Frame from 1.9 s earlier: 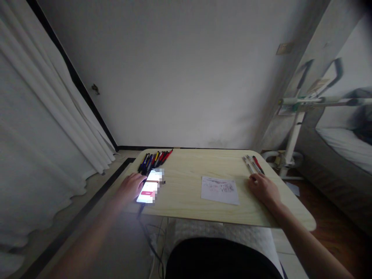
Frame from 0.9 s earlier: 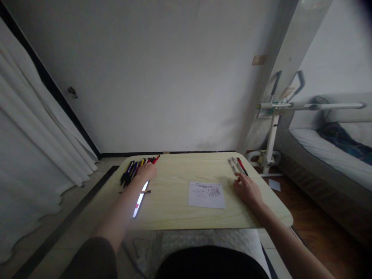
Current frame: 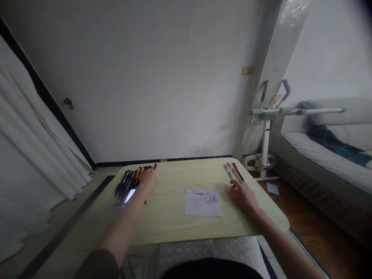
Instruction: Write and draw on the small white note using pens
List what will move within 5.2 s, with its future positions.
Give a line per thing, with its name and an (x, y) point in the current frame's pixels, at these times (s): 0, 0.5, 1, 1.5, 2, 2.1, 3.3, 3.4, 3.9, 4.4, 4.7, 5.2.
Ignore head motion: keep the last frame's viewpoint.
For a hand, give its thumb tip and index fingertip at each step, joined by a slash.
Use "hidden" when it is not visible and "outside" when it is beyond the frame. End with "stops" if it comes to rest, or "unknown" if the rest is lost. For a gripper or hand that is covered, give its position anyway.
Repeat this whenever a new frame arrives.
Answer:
red and black pen: (153, 170) (154, 166) (169, 168) (184, 193) (185, 204) (185, 205) stops
left hand: (157, 176)/(155, 176) (154, 171)/(155, 170) (171, 173)/(172, 170) (190, 196)/(189, 194) (184, 199)/(188, 213) (186, 201)/(189, 216) (189, 203)/(192, 219) (189, 203)/(191, 218) (190, 203)/(189, 219) stops
right hand: (235, 187)/(231, 183) (233, 188)/(230, 186) (234, 188)/(230, 185) (204, 198)/(202, 206) (205, 208)/(206, 220) (205, 207)/(206, 220) (208, 208)/(211, 223) (207, 208)/(211, 223) (208, 208)/(211, 222) (206, 209)/(210, 222) stops

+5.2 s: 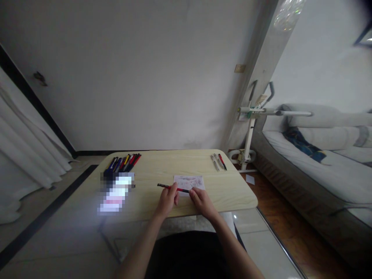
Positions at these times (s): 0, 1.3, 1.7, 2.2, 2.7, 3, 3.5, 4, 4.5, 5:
left hand: (178, 186)/(176, 201) (175, 185)/(176, 196) (176, 185)/(177, 196) (175, 186)/(177, 197) (176, 185)/(179, 198) (175, 187)/(178, 196) (175, 187)/(180, 191) stops

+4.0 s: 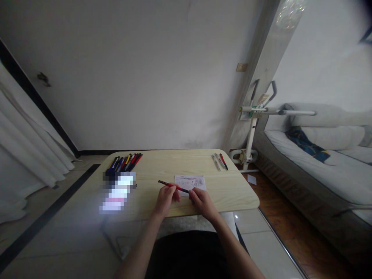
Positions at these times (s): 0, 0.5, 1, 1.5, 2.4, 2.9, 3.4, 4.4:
left hand: (175, 187)/(180, 190) (176, 186)/(180, 190) (177, 185)/(180, 190) (176, 185)/(180, 191) (178, 185)/(179, 195) (178, 185)/(178, 198) stops

